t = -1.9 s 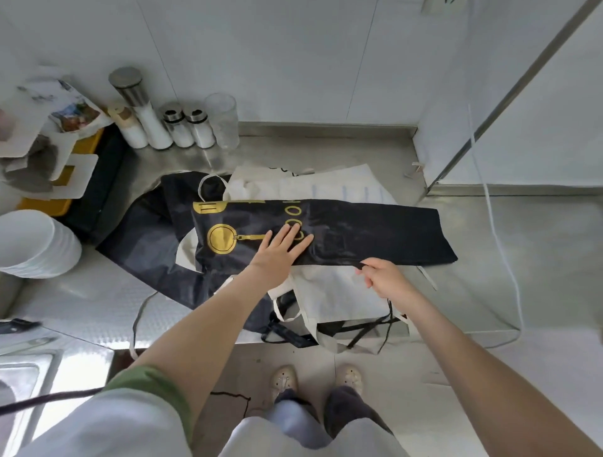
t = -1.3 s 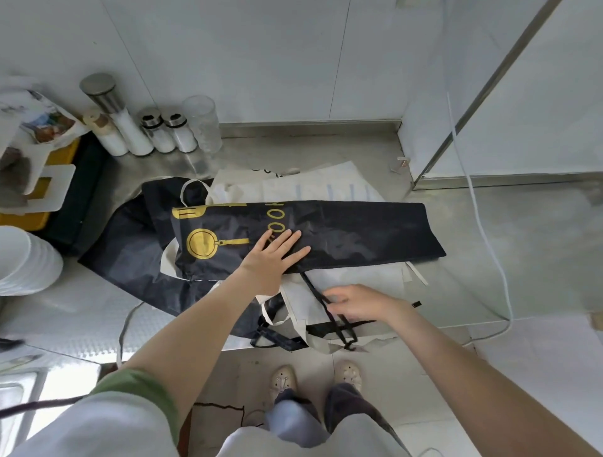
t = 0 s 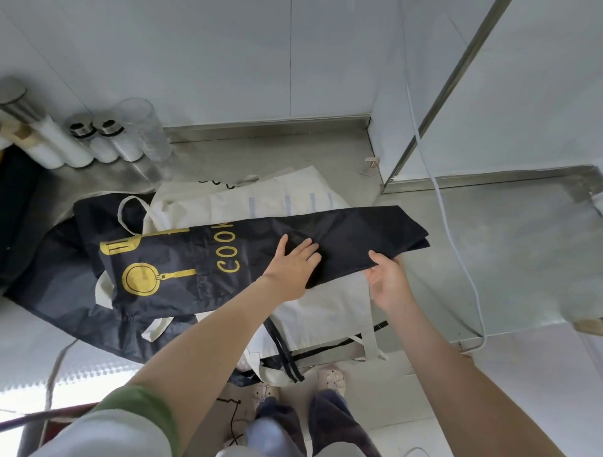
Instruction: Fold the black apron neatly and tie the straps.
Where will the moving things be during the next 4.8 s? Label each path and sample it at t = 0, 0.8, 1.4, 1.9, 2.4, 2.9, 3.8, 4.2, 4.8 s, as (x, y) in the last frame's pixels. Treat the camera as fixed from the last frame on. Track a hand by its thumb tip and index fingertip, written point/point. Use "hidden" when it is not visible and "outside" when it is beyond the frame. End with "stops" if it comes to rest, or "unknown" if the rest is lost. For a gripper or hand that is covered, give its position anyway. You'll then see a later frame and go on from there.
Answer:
black apron with gold print: (264, 256) (250, 263) (257, 270) (248, 269) (244, 280) (194, 160) (234, 244) (252, 247) (260, 250)
left hand: (299, 271)/(317, 250) (318, 213)/(304, 193) (313, 224)/(311, 217) (223, 260)/(207, 250) (201, 278)/(209, 254) (134, 192)/(153, 158) (215, 276)/(223, 244) (280, 260)/(284, 235) (294, 234)/(297, 208)
right hand: (365, 255)/(370, 239) (358, 237)/(350, 226) (351, 233)/(345, 223) (328, 237)/(328, 207) (298, 238)/(290, 230) (323, 170)/(298, 141) (354, 240)/(356, 208) (361, 242)/(352, 233) (367, 238)/(367, 228)

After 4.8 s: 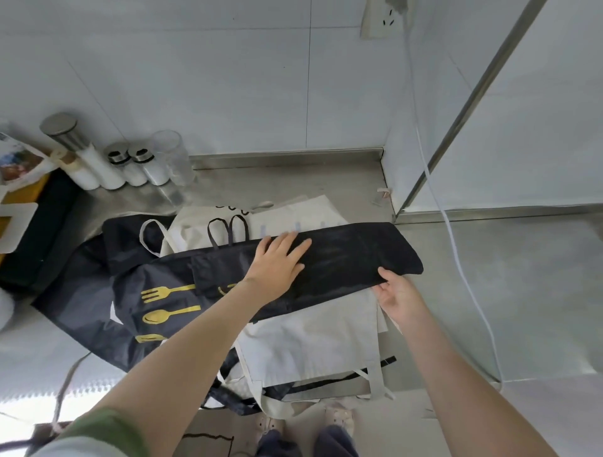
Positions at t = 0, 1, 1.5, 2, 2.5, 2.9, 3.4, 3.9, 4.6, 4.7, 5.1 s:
black apron with gold print: (269, 275) (271, 296) (304, 296) (302, 298) (292, 299) (287, 305) (273, 296) (277, 299) (272, 309) (262, 312) (258, 314)
left hand: (302, 260)/(306, 235) (347, 252)/(337, 256) (365, 247)/(369, 247) (370, 237)/(364, 242) (352, 253)/(346, 255) (345, 247)/(351, 227) (332, 287)/(329, 252) (334, 294)/(332, 257) (298, 271)/(304, 241) (275, 259)/(284, 241) (269, 267)/(258, 268)
right hand: (375, 269)/(376, 258) (373, 290)/(376, 255) (383, 291)/(379, 276) (394, 306)/(372, 275) (379, 311)/(366, 271) (376, 297)/(377, 288) (370, 282)/(360, 273) (363, 287)/(369, 274) (331, 317)/(318, 273) (332, 319)/(317, 272) (336, 323)/(303, 282)

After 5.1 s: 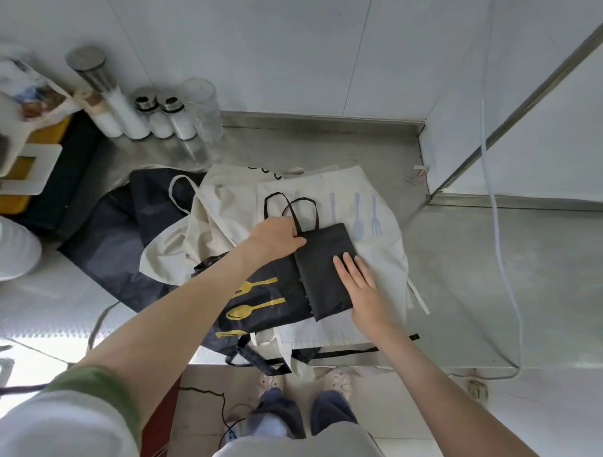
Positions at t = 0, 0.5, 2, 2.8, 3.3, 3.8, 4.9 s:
black apron with gold print: (287, 281) (285, 280) (276, 278) (275, 282) (264, 283) (262, 286) (266, 282)
left hand: (302, 235)/(289, 236) (296, 232)/(276, 220) (236, 244)/(214, 253) (207, 264)/(190, 272) (189, 253)/(203, 260) (208, 261)/(182, 264) (193, 262)/(196, 269)
right hand: (363, 297)/(336, 253) (332, 279)/(340, 272) (251, 277)/(248, 261) (212, 256)/(207, 236) (196, 243)/(199, 253) (201, 234)/(206, 250) (211, 246)/(207, 242)

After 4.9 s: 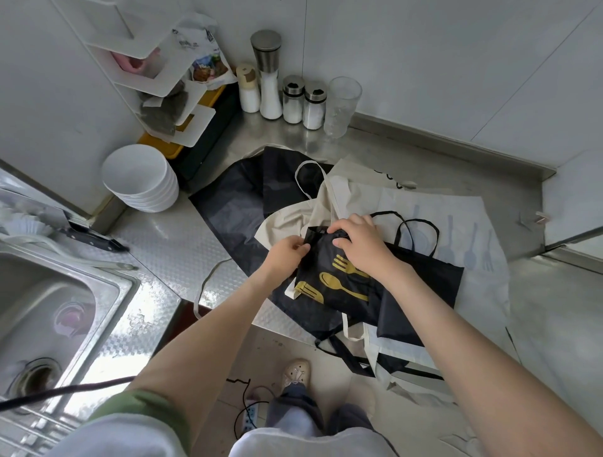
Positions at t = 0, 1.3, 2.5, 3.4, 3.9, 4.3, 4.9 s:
black apron with gold print: (375, 283) (372, 285) (377, 287) (380, 294) (439, 216) (528, 165) (516, 206)
left hand: (308, 243)/(307, 251) (329, 242)/(332, 244) (386, 262)/(376, 288) (372, 279)/(351, 274) (420, 185)/(393, 186) (506, 248)/(519, 164) (514, 128)/(501, 157)
right hand: (334, 234)/(328, 229) (331, 226)/(322, 221) (405, 262)/(382, 264) (396, 284)/(408, 277) (462, 214)/(448, 214) (569, 155)/(517, 155) (586, 195)/(547, 187)

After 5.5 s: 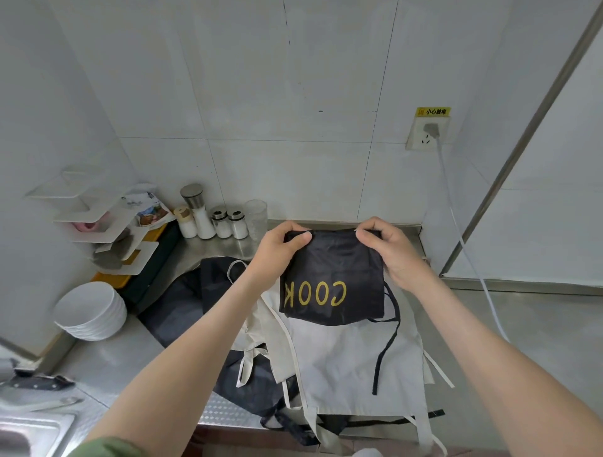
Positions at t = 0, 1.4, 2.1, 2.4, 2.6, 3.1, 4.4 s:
black apron with gold print: (332, 276) (325, 242) (331, 245) (338, 237) (350, 240) (349, 266) (337, 320)
left hand: (310, 233)/(312, 235) (297, 225)/(300, 226) (323, 247)/(323, 235) (326, 246)/(320, 224) (332, 250)/(332, 229) (338, 261)/(340, 250) (347, 283)/(346, 285)
right hand: (353, 235)/(353, 236) (354, 256)/(351, 228) (374, 242)/(366, 223) (379, 254)/(372, 221) (405, 257)/(375, 238) (360, 292)/(351, 274) (368, 258)/(379, 266)

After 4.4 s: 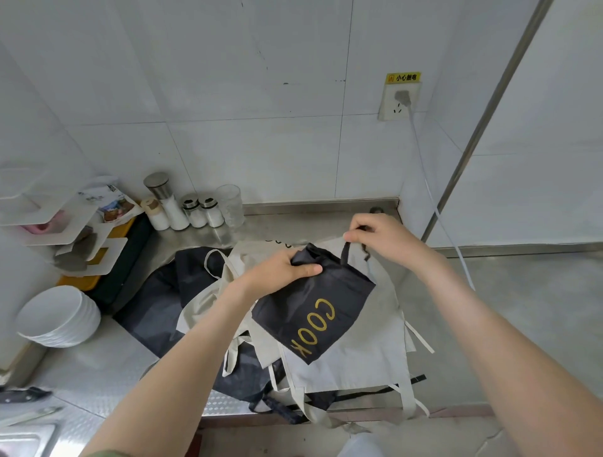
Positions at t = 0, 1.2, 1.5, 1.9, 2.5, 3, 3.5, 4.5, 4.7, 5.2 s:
black apron with gold print: (314, 302) (324, 244) (320, 244) (334, 241) (346, 210) (326, 223) (339, 246) (311, 229) (315, 233) (322, 212)
left hand: (322, 264)/(321, 266) (299, 225)/(303, 240) (287, 223)/(290, 235) (316, 221)/(320, 231) (308, 212)/(280, 196) (303, 221)/(307, 217) (305, 211)/(302, 220) (283, 200)/(301, 208) (272, 193)/(307, 209) (299, 201)/(319, 201)
right hand: (342, 236)/(353, 243) (340, 235)/(333, 233) (336, 238)/(335, 231) (350, 217)/(346, 217) (369, 206)/(362, 202) (368, 225)/(352, 231) (370, 203)/(344, 219) (336, 236)/(341, 188) (329, 250)/(328, 212) (346, 248)/(338, 235)

